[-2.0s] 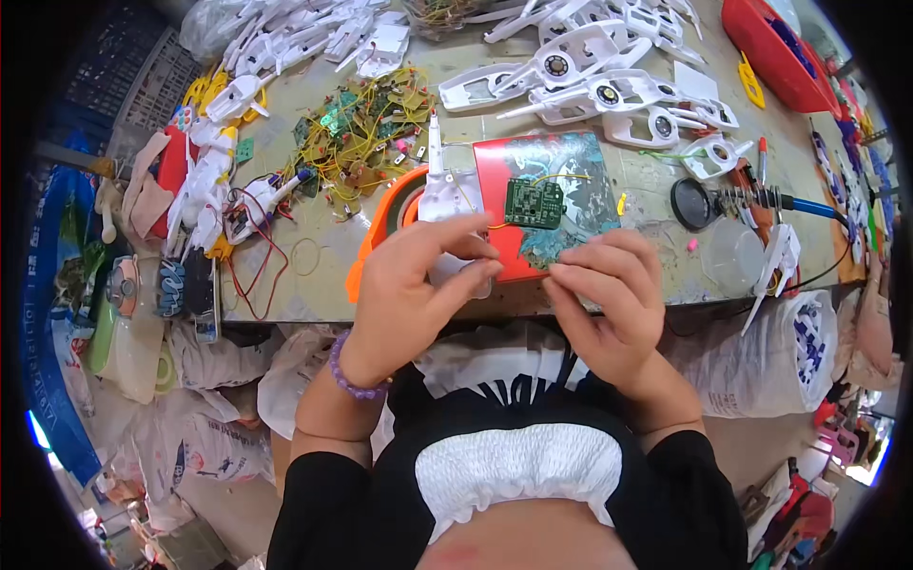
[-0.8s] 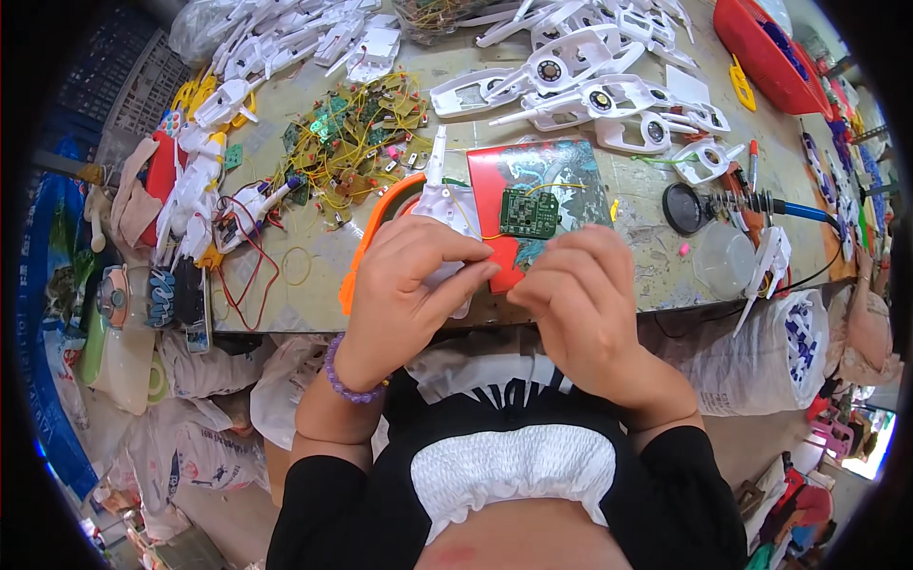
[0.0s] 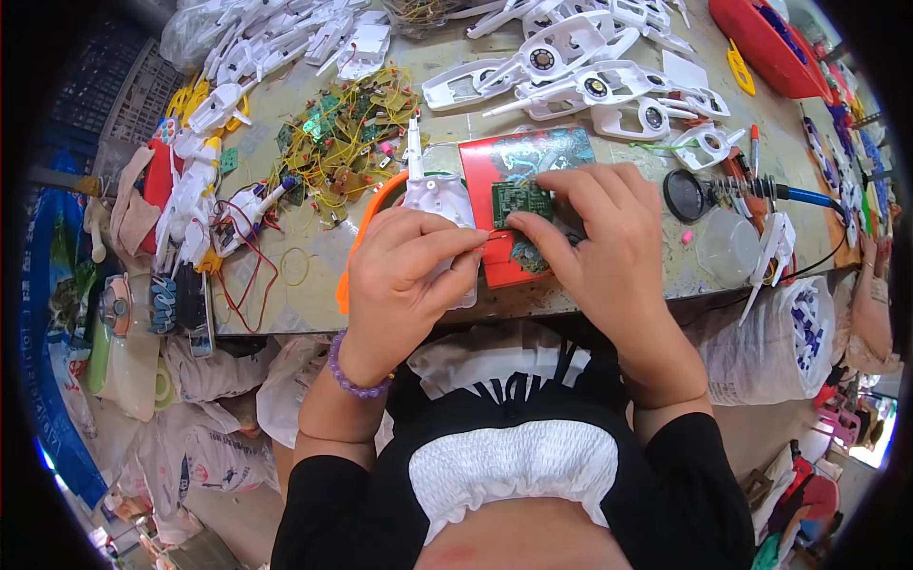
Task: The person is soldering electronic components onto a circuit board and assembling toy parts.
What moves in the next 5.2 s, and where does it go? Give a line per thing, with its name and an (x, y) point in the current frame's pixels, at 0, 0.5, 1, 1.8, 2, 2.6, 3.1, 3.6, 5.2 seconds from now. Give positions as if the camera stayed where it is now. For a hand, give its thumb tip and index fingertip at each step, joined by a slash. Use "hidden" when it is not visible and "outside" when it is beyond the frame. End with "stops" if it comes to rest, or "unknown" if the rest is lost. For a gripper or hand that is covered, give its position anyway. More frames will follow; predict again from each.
green circuit board with yellow wires: (522, 204) (509, 217) (494, 234) (494, 233) (496, 232) (496, 232) (496, 231) (496, 231) (485, 225)
blue and black soldering iron: (778, 191) (778, 191) (778, 191) (825, 206) (865, 272) (633, 330) (629, 332) (706, 281) (519, 164)
left hand: (470, 257)/(474, 238) (478, 273)/(486, 257) (487, 269)/(490, 257) (488, 272)/(490, 259) (488, 270)/(497, 259) (493, 276)/(489, 260) (489, 269)/(493, 260) (491, 268)/(496, 259) (480, 268)/(489, 256)
right hand: (535, 222)/(548, 183) (510, 222)/(465, 157) (673, 216)/(686, 159) (853, 220)/(845, 219) (871, 303)/(866, 301) (694, 406)/(699, 366) (679, 410)/(692, 373) (718, 361)/(735, 313) (513, 222)/(505, 184)

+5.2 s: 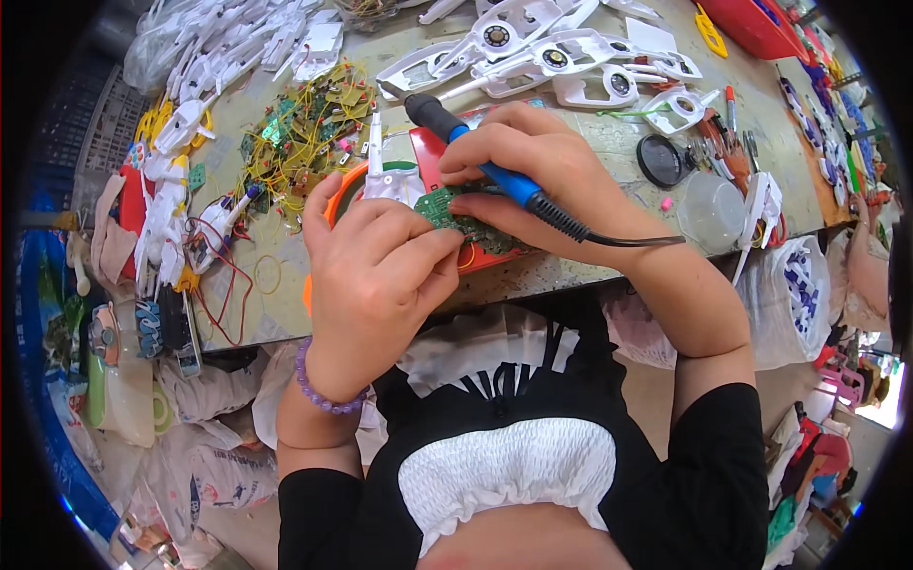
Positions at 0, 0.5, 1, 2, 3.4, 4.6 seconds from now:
green circuit board with yellow wires: (442, 209) (450, 204) (455, 211) (456, 209) (457, 208) (394, 243)
blue and black soldering iron: (464, 140) (465, 139) (515, 138) (610, 267) (764, 143) (765, 152)
left hand: (444, 255)/(451, 242) (449, 250)/(451, 236) (452, 257)/(452, 241) (452, 255)/(457, 241) (449, 249)/(450, 235) (390, 288)/(378, 211)
right hand: (472, 203)/(457, 164) (474, 203)/(458, 162) (506, 196)/(500, 121) (736, 309)/(704, 279) (796, 117)/(783, 130) (517, 292)/(510, 208)

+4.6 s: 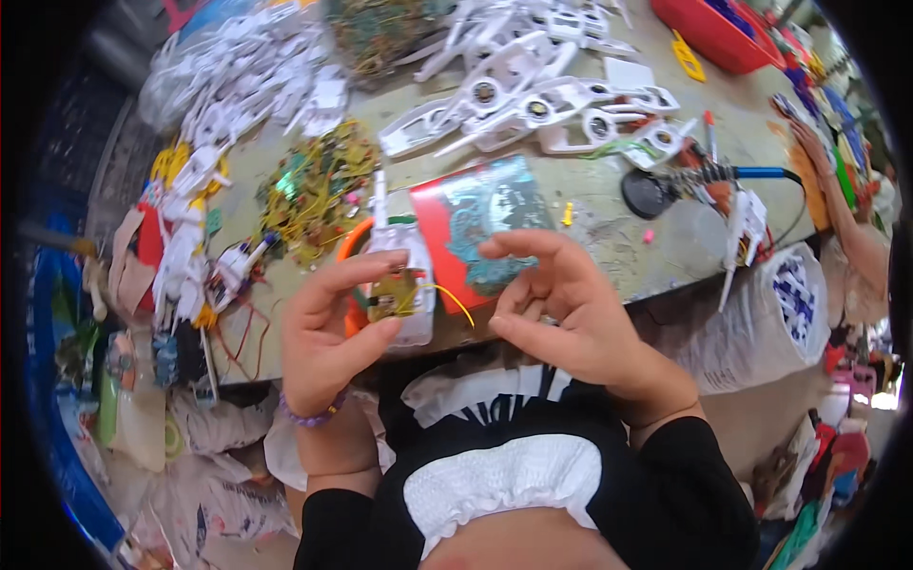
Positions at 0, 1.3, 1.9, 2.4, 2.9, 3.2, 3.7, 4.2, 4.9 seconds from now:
green circuit board with yellow wires: (392, 294) (360, 305) (371, 309) (365, 305) (368, 308) (364, 321) (372, 321) (381, 322) hidden
white toy front shell with speaker: (538, 108) (538, 108) (538, 108) (528, 124) (554, 128) (495, 234) (478, 256) (487, 225) (478, 244)
left hand: (391, 331)/(377, 267) (378, 326)/(358, 273) (345, 282)/(351, 267) (320, 281)/(321, 263) (341, 296)/(338, 280) (396, 305)/(393, 292) (437, 283)/(433, 273) (367, 308)/(360, 300) (470, 267)/(462, 269)
right hand: (500, 330)/(489, 258) (379, 308)/(356, 295) (490, 146)/(495, 119) (544, 141)/(535, 119) (566, 107)/(562, 102) (500, 197)/(496, 185) (475, 228)/(470, 220) (499, 205)/(513, 184) (672, 213)/(688, 182)

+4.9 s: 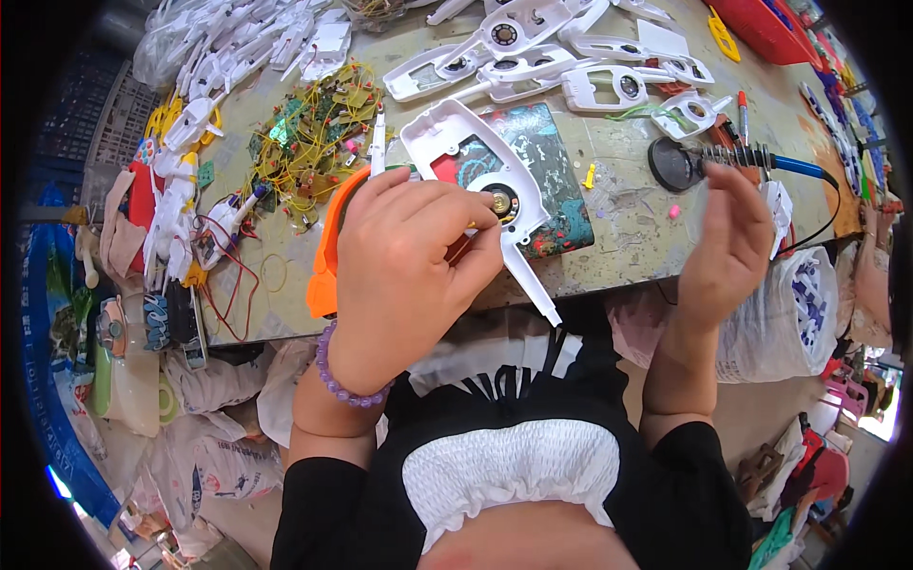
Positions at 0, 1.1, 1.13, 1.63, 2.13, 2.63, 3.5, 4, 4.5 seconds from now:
blue and black soldering iron: (770, 161) (707, 292) (700, 296) (635, 279) (644, 265) (700, 232) (695, 239) (693, 243) (679, 275)
right hand: (713, 195)/(733, 165) (809, 367)/(782, 326) (802, 370)/(774, 327) (748, 379)/(730, 311) (770, 308)/(737, 288) (777, 261)/(757, 263) (764, 269)/(748, 262) (775, 280)/(749, 269) (773, 351)/(750, 303)

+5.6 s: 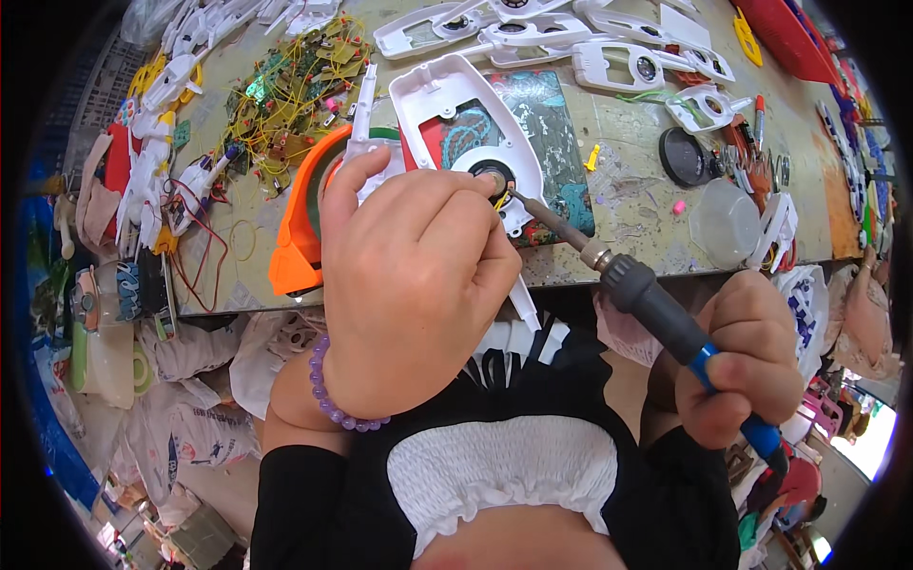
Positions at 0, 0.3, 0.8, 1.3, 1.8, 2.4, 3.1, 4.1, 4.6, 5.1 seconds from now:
blue and black soldering iron: (646, 299) (705, 305) (737, 281) (743, 270) (731, 276) (842, 240) (778, 181) (780, 189) stops
white toy walkie-talkie back shell: (377, 162) (377, 162) (377, 162) (370, 242) (391, 202) (360, 225) (271, 392) hidden hidden hidden
white toy front shell with speaker: (488, 174) (488, 174) (488, 174) (398, 155) (336, 201) (349, 219) (260, 393) hidden hidden hidden
white toy back shell with red wire: hidden hidden hidden hidden hidden hidden hidden (138, 96) (179, 79) (195, 121)
left hand: (479, 223)/(481, 226) (485, 225)/(486, 224) (488, 224)/(483, 216) (367, 251)/(360, 220) (302, 95)/(327, 90) (336, 124)/(351, 82) (249, 351)/(249, 344) (204, 164)/(213, 148) (168, 104)/(159, 90) (161, 172)/(209, 145)
right hand: (728, 433)/(733, 355) (781, 440)/(770, 378) (802, 364)/(779, 339) (799, 342)/(782, 324) (799, 340)/(772, 336) (881, 273)/(868, 267) (811, 191)/(793, 204) (652, 305)/(663, 290) (633, 292)/(646, 280) (536, 224)/(523, 207)

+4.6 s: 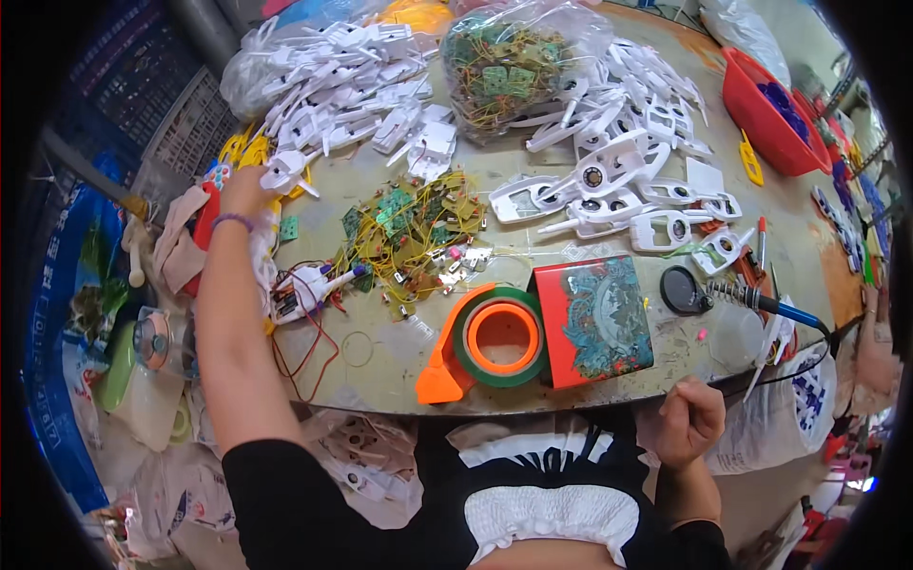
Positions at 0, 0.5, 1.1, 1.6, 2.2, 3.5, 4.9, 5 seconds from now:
white toy back shell with red wire: (284, 171) (378, 249) (504, 353) (496, 311) (496, 311) (501, 329) (512, 345) (513, 339)
white toy walkie-talkie back shell: hidden (466, 331) (441, 293) stops
green circuit board with yellow wires: hidden hidden hidden hidden (389, 221) (633, 334) (621, 282) (603, 293)
left hand: (269, 192)/(261, 173) (322, 275)/(364, 266) (465, 374)/(495, 366) (429, 344)/(415, 325) (378, 214)/(368, 212) (502, 388)/(485, 342) (527, 348)/(525, 304) (526, 349)/(523, 302)
right hand: (670, 397)/(679, 387) (620, 360)/(621, 353) (568, 399)/(567, 386) (597, 398)/(600, 387) (614, 391)/(619, 382) (640, 333)/(645, 295) (631, 297)/(638, 270) (619, 304)/(625, 276)

